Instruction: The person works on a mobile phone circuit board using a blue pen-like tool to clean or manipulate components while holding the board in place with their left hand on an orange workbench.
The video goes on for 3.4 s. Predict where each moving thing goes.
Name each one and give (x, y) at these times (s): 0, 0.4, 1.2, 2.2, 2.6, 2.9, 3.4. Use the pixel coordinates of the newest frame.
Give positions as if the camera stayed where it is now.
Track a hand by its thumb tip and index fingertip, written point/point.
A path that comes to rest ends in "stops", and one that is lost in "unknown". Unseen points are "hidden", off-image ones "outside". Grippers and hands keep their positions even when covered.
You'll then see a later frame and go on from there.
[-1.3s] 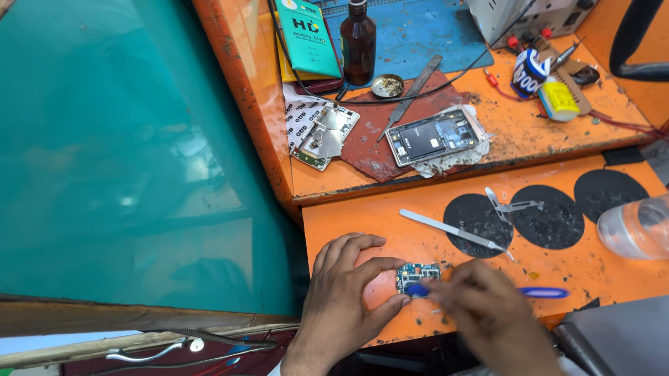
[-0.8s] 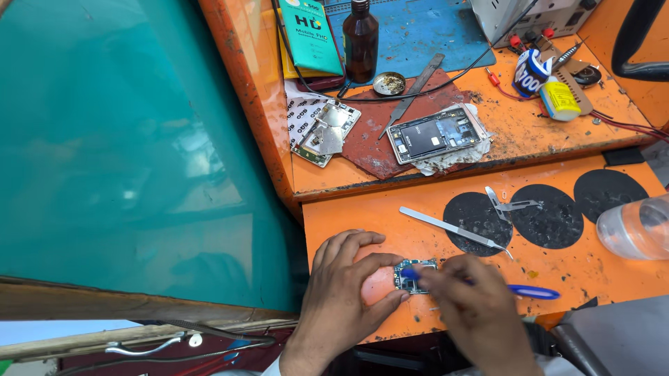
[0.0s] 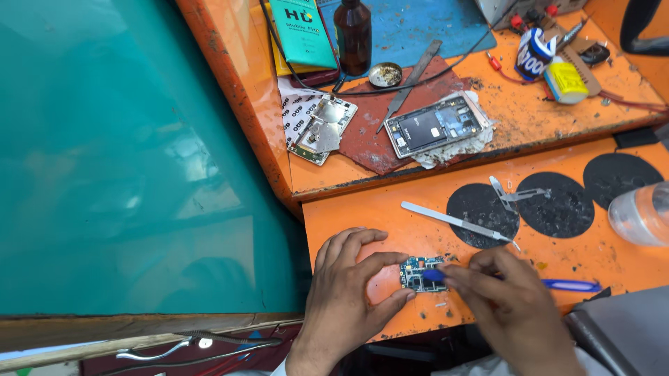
blue toothbrush: (511, 281) (487, 281) (498, 289) (519, 290) (510, 293) (506, 298) (469, 288)
small phone circuit board: (422, 275) (423, 273) (423, 275) (423, 268) (430, 278) (441, 291) (425, 283)
left hand: (411, 295)/(402, 260) (411, 295)/(402, 260) (411, 298)/(402, 261) (385, 288)/(393, 273) (422, 298)/(413, 255) (428, 310)/(423, 265) (414, 306)/(408, 262)
right hand: (450, 294)/(438, 276) (444, 290)/(434, 270) (446, 297)/(427, 277) (457, 313)/(458, 266) (447, 289)/(454, 276) (464, 288)/(469, 279) (446, 285)/(452, 274)

